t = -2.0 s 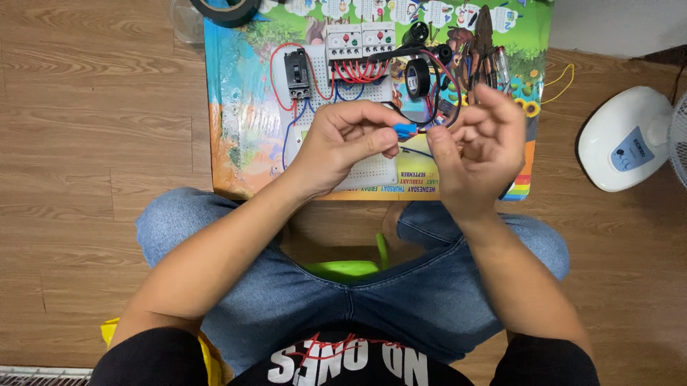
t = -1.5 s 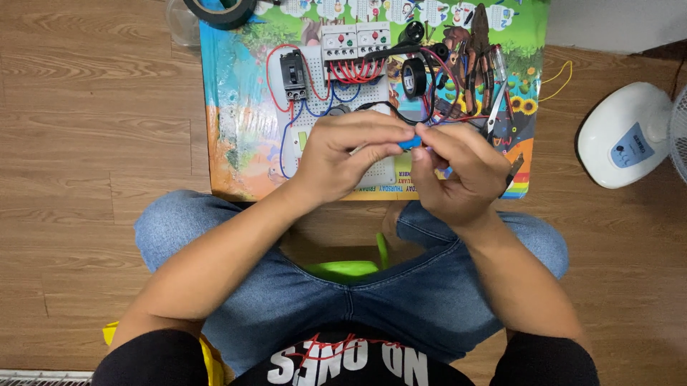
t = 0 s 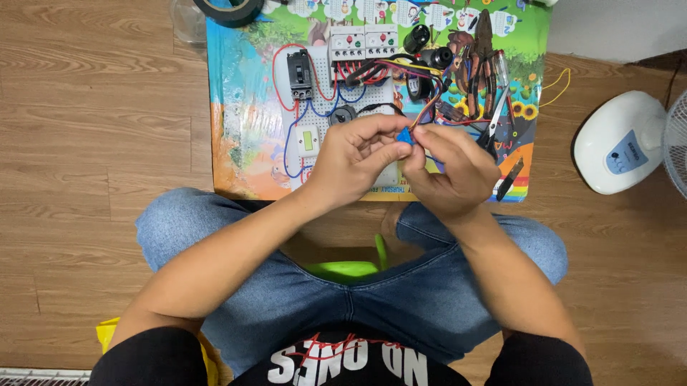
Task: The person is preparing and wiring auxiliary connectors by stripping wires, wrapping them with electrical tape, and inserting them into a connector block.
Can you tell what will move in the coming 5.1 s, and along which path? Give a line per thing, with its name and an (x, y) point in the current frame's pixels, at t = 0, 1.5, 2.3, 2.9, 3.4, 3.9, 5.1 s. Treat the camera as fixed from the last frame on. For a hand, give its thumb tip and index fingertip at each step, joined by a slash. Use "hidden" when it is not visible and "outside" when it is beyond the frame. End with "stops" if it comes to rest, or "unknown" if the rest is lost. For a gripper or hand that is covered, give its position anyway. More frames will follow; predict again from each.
blue connector block with wires: (405, 137) (415, 153) (364, 103) (337, 99) (348, 111) (352, 110) (353, 111)
screwdriver with clear pinkish handle: hidden hidden hidden hidden (500, 73) (458, 137) (489, 94)
left hand: (411, 146)/(414, 121) (409, 153)/(426, 134) (371, 122)/(373, 80) (336, 117)/(344, 75) (353, 131)/(358, 90) (362, 132)/(359, 92) (371, 129)/(359, 91)
right hand: (415, 132)/(413, 123) (442, 133)/(442, 135) (514, 84)/(510, 127) (443, 116)/(459, 111) (490, 76)/(497, 80) (459, 154)/(476, 119) (484, 105)/(486, 97)

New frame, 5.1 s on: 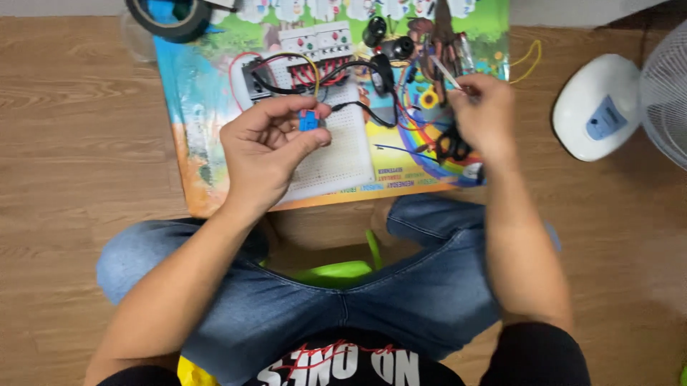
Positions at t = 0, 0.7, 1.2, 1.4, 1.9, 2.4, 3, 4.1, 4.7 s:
blue connector block with wires: (308, 120) (306, 124) (301, 124) (302, 123) (304, 124) (324, 141) (334, 151) (335, 158) (334, 159)
clear tester screwdriver with red cap: (465, 54) (465, 54) (465, 54) (467, 59) (504, 51) (373, 153) (365, 159) (366, 171) (363, 173)
screwdriver with clear pinkish handle: (453, 80) (423, 110) stops
left hand: (329, 136)/(311, 98) (327, 139)/(311, 107) (322, 138)/(304, 99) (324, 138)/(306, 99) (323, 140)/(306, 100) (350, 164)/(332, 117) (350, 164)/(340, 126) (351, 169)/(343, 139) (348, 168)/(339, 139)
right hand: (452, 91)/(453, 83) (472, 83)/(461, 78) (482, 93)/(481, 92) (480, 90)/(479, 92) (515, 73)/(507, 74) (379, 155)/(367, 143) (370, 174)/(356, 159) (368, 175)/(348, 169) (364, 175)/(348, 169)

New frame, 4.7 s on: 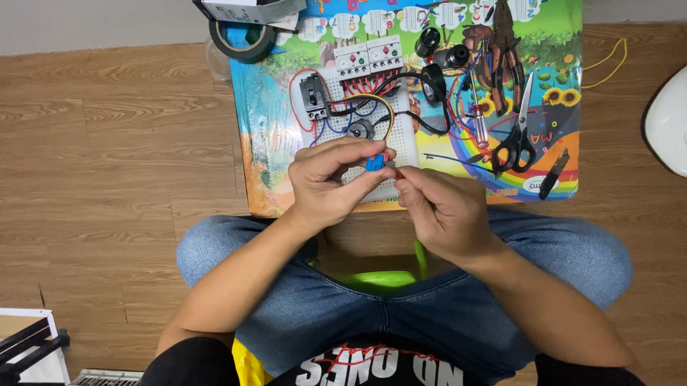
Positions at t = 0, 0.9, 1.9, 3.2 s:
clear tester screwdriver with red cap: (400, 176) (415, 183) (407, 185) (438, 217)
left hand: (389, 172)/(382, 144) (395, 177)/(390, 140) (398, 180)/(394, 142) (398, 179)/(397, 146)
right hand: (405, 180)/(390, 174) (419, 187)/(407, 204) (411, 191)/(393, 193) (412, 186)/(394, 196)

